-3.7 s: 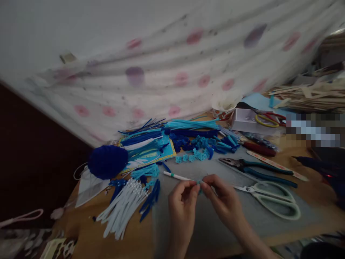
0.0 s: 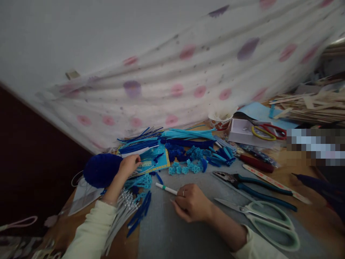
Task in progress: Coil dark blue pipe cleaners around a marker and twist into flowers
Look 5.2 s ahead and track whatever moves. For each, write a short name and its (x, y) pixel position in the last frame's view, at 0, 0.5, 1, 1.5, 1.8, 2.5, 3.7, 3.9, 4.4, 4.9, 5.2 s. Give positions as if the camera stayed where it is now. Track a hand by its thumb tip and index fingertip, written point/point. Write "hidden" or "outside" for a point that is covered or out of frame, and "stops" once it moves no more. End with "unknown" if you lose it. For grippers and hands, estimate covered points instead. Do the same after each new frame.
dark blue pipe cleaner: hidden hidden hidden hidden hidden hidden (181, 180) (187, 181) (190, 181) (191, 171) (193, 172)
bundle of dark blue pipe cleaners: (188, 144) (188, 144) (188, 144) (180, 135) (162, 141) (150, 227) (133, 241) (130, 218) (169, 131) (186, 143) (186, 143)
left hand: (141, 162)/(140, 162) (145, 157)/(144, 157) (174, 144)/(173, 140) (176, 134)/(175, 129) (165, 141)/(162, 140) (170, 193)/(171, 194) (161, 227)/(157, 220) (140, 222)/(145, 202) (181, 136)/(183, 122) (180, 174)/(178, 170) (181, 148)/(184, 149)
right hand: (173, 201)/(181, 210) (174, 200)/(180, 210) (176, 196)/(179, 207) (175, 197)/(180, 207) (183, 174)/(182, 183) (173, 187)/(178, 190) (190, 166)/(191, 171) (197, 162)/(197, 171) (188, 171)/(187, 181) (190, 167)/(189, 173) (190, 167)/(188, 176)

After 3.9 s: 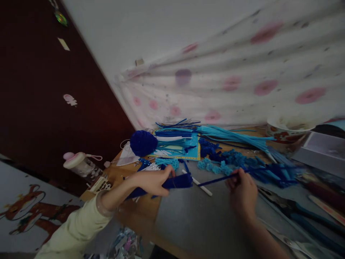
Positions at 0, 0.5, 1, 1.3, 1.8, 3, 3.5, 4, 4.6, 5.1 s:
white marker with green band: (198, 183) (198, 183) (198, 183) (198, 183) (198, 183) (198, 183) (198, 183) (197, 188) (201, 204) outside
dark blue pipe cleaner: (218, 180) (224, 180) (227, 171) (229, 173) (223, 175) (220, 168) (217, 178) (231, 182) (203, 208) outside
bundle of dark blue pipe cleaners: (159, 186) (210, 126) (227, 143) (227, 143) (227, 148) (225, 145) stops
left hand: (168, 192)/(174, 180) (224, 134)/(231, 119) (213, 169)/(211, 167) (220, 146)/(222, 149) (235, 149)/(234, 146) (226, 136)/(224, 140) (184, 188)/(189, 190) (193, 190)/(191, 187) (197, 209)/(205, 202) outside/(208, 258)
right hand: (237, 165)/(234, 175) (225, 170)/(219, 180) (228, 167)/(223, 173) (228, 167)/(220, 176) (221, 168)/(217, 180) (222, 164)/(216, 168) (233, 164)/(232, 168) (250, 178)/(246, 180) (206, 214)/(207, 218) outside

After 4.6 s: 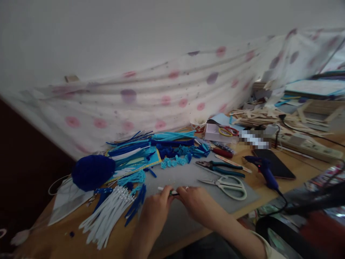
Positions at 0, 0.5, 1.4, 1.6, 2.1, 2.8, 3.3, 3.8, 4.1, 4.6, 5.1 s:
white marker with green band: (172, 192) (203, 229) (193, 209) (179, 191) (178, 192) (174, 198) (179, 198) (170, 199) (171, 198) (177, 214) (173, 198)
dark blue pipe cleaner: (175, 194) (191, 225) (184, 208) (174, 193) (172, 194) (175, 198) (175, 199) (172, 199) (173, 197) (177, 213) (173, 198)
left hand: (171, 198)/(174, 189) (192, 222)/(187, 222) (182, 209)/(179, 213) (172, 197)/(171, 199) (169, 198)/(169, 202) (169, 203)/(170, 205) (172, 201)/(170, 203) (161, 204)/(160, 206) (165, 204)/(164, 206) (166, 215)/(164, 216) (169, 202)/(166, 205)
right hand: (178, 196)/(179, 199) (189, 218)/(202, 231) (182, 197)/(187, 206) (180, 203)/(181, 214) (178, 192)/(183, 205) (181, 204)/(185, 214) (184, 193)/(185, 206) (197, 190)/(192, 178) (186, 203)/(184, 176) (183, 194)/(180, 198) (181, 192)/(175, 189)

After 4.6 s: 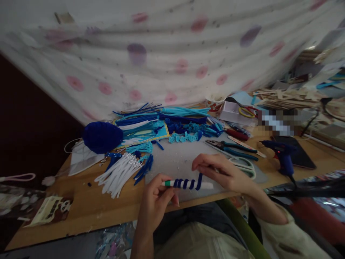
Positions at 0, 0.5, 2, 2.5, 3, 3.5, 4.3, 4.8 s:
white marker with green band: (187, 184) (183, 170) (182, 179) (182, 181) (171, 183) (170, 184) (182, 183) (177, 173)
dark blue pipe cleaner: (188, 183) (184, 170) (184, 177) (185, 176) (173, 182) (177, 183) (183, 183) (179, 172)
left hand: (176, 183)/(173, 184) (179, 173)/(175, 175) (187, 181)/(188, 170) (188, 181)/(188, 172) (177, 184)/(177, 178) (175, 183)/(176, 178) (181, 183)/(184, 180) (178, 174)/(178, 171)
right hand: (198, 168)/(192, 171) (194, 166)/(186, 162) (188, 170)/(195, 191) (186, 170)/(188, 191) (184, 182)/(182, 191) (182, 187)/(182, 187) (188, 176)/(188, 181) (185, 172)/(184, 182)

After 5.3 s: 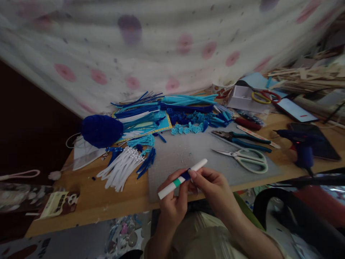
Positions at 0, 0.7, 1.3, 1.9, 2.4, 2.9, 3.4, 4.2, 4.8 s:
white marker with green band: (183, 178) (189, 175) (189, 179) (194, 175) (193, 181) (195, 176) (192, 182) (192, 181) (198, 175)
dark blue pipe cleaner: (185, 176) (190, 174) (184, 182) (189, 175) (186, 179) (190, 177) (190, 183) (192, 179) (198, 174)
left hand: (187, 180)/(189, 172) (181, 190)/(187, 164) (177, 173)/(184, 175) (178, 185)/(188, 184) (175, 177)/(177, 178) (192, 186)/(189, 171) (199, 190)/(194, 171) (192, 186)/(194, 174) (196, 190)/(195, 180)
right hand: (189, 170)/(192, 185) (195, 166)/(194, 177) (188, 180)/(190, 180) (198, 177)/(195, 173) (192, 184)/(190, 182) (200, 175)/(197, 179) (194, 179)/(194, 183) (193, 185)/(195, 176) (198, 175)/(193, 169)

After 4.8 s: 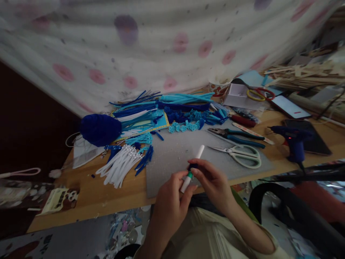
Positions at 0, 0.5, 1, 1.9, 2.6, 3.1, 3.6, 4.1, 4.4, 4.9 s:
white marker with green band: (192, 170) (196, 170) (172, 155) (177, 150) stops
dark blue pipe cleaner: (192, 168) (202, 152) (214, 147) (197, 163) (188, 168) (179, 176) (184, 179) (189, 179) (190, 180) (186, 169)
left hand: (191, 184)/(189, 175) (194, 180)/(196, 181) (169, 163)/(170, 163) (188, 165)/(200, 157) (187, 178)/(200, 172) (175, 176)/(172, 174) (184, 182)/(180, 179) (190, 183)/(183, 186) (192, 185)/(184, 182) (188, 174)/(185, 166)
right hand: (191, 169)/(187, 164) (202, 149)/(198, 148) (218, 140)/(210, 142) (197, 166)/(187, 148) (196, 171)/(185, 153) (192, 176)/(187, 169) (196, 175)/(193, 176) (189, 171)/(194, 165) (188, 170)/(186, 168) (188, 174)/(186, 165)

